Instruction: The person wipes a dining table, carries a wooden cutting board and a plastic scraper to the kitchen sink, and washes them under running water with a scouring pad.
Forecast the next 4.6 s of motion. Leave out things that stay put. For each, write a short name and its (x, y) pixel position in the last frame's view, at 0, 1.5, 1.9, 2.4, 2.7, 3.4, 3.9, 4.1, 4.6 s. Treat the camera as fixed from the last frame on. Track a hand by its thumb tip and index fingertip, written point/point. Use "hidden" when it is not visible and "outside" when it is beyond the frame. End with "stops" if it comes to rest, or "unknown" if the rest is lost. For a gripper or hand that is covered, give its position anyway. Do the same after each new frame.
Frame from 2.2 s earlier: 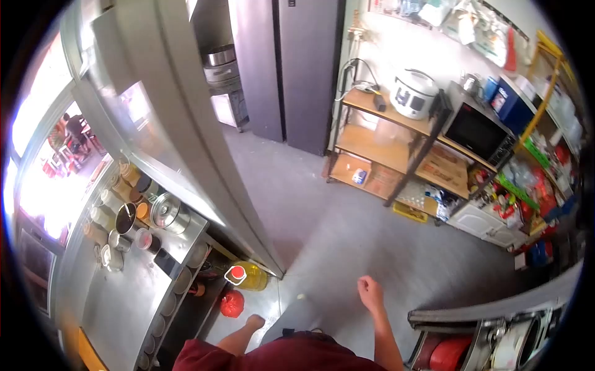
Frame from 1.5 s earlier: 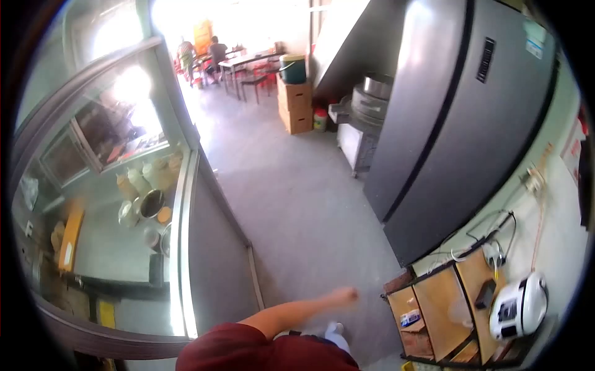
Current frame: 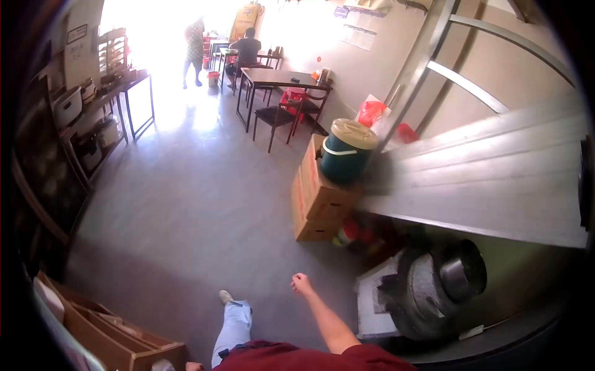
left hand: (200, 359)/(202, 363) (204, 101)/(203, 104) (206, 103)/(205, 104) (204, 96)/(203, 97) (225, 72)/(225, 74) (237, 68)/(237, 69) (239, 65)/(239, 67) stops
right hand: (294, 279)/(294, 281) (255, 140)/(254, 143) (255, 116)/(253, 117) (245, 85)/(244, 87) (248, 76)/(247, 78) (262, 59)/(261, 59) (252, 62)/(252, 64) stops

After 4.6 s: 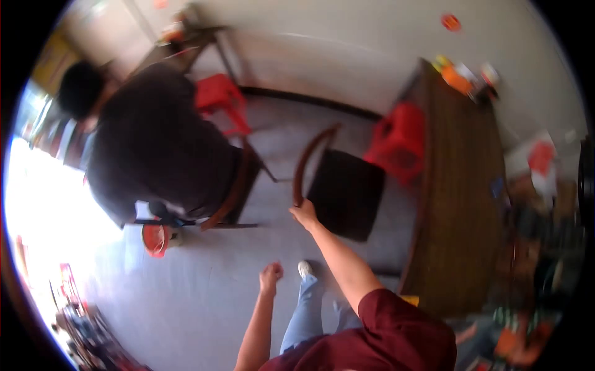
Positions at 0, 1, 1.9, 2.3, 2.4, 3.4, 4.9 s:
wooden chair with black seat: (338, 189) (376, 215) (376, 221) stops
left hand: (276, 267)/(280, 267) (346, 221)/(339, 218) (342, 217)/(339, 214) (444, 280)/(442, 278) (457, 294)/(455, 291) (419, 327)/(419, 323) (386, 334)/(390, 332)
right hand: (293, 210)/(296, 208) (361, 266)/(363, 260) (421, 297)/(428, 285) (412, 356)/(411, 355) (381, 361)/(378, 362) (455, 328)/(458, 326) (406, 300)/(411, 292)

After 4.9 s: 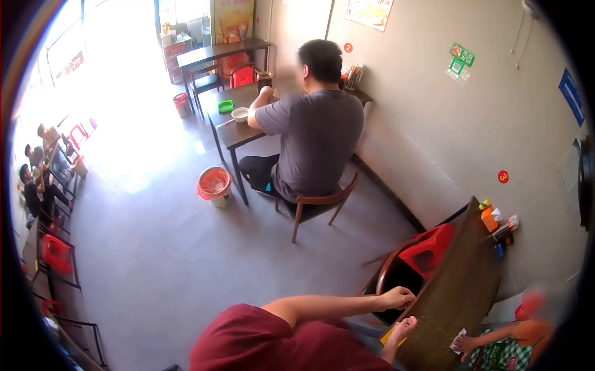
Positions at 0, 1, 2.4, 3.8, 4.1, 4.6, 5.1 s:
left hand: (415, 297)/(415, 301) (409, 285)/(409, 289) (418, 284)/(418, 289) (458, 207)/(458, 212) (473, 207)/(473, 211) (498, 204)/(497, 205) (505, 209)/(505, 206)
right hand: (408, 319)/(413, 315) (400, 315)/(402, 312) (401, 323)/(404, 322) (445, 257)/(449, 258) (449, 268)/(453, 271) (457, 270)/(458, 273) (466, 257)/(466, 261)

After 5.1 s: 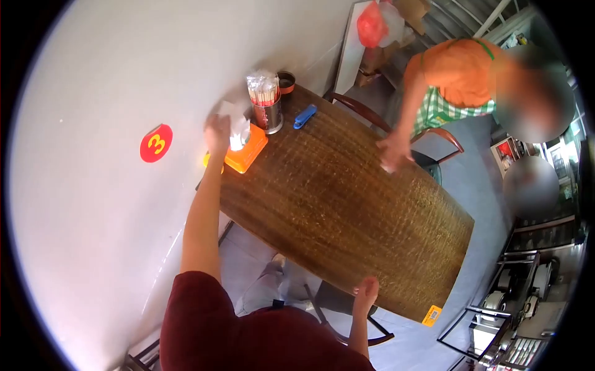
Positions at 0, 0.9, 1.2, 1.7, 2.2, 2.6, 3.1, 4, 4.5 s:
white paper tissue: (234, 121) (356, 272) (363, 288) (403, 328) (408, 349) (431, 349) (449, 361) (497, 314) (500, 282)
left hand: (229, 121)/(221, 120) (237, 135)/(233, 126) (266, 131)/(261, 127) (398, 342)/(397, 341) (409, 355)/(411, 351) (430, 362)/(436, 358) (444, 367)/(453, 366) (494, 318)/(499, 314) (501, 283)/(500, 283)
right hand: (364, 283)/(368, 278) (359, 277)/(353, 272) (363, 291)/(354, 287) (410, 339)/(401, 333) (412, 352)/(405, 346) (428, 350)/(426, 345) (451, 362)/(447, 359) (500, 313)/(494, 312) (507, 282)/(498, 287)

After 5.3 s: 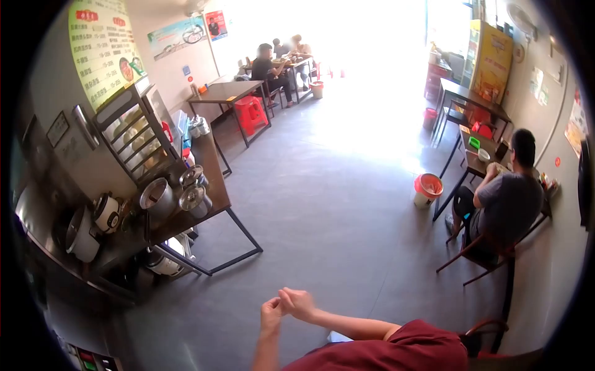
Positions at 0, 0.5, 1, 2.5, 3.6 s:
white paper tissue: (214, 365) (204, 321) hidden hidden hidden
left hand: (283, 298)/(286, 302) (208, 331)/(209, 329) (147, 368)/(146, 367) unknown
right hand: (280, 293)/(283, 298) (201, 312)/(205, 319) (149, 365)/(156, 367) unknown

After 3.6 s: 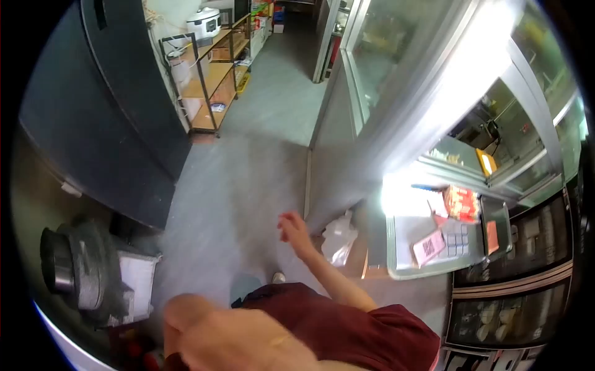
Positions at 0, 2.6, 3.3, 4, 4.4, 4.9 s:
white paper tissue: hidden hidden (379, 23) (382, 26) (386, 26) (401, 36)

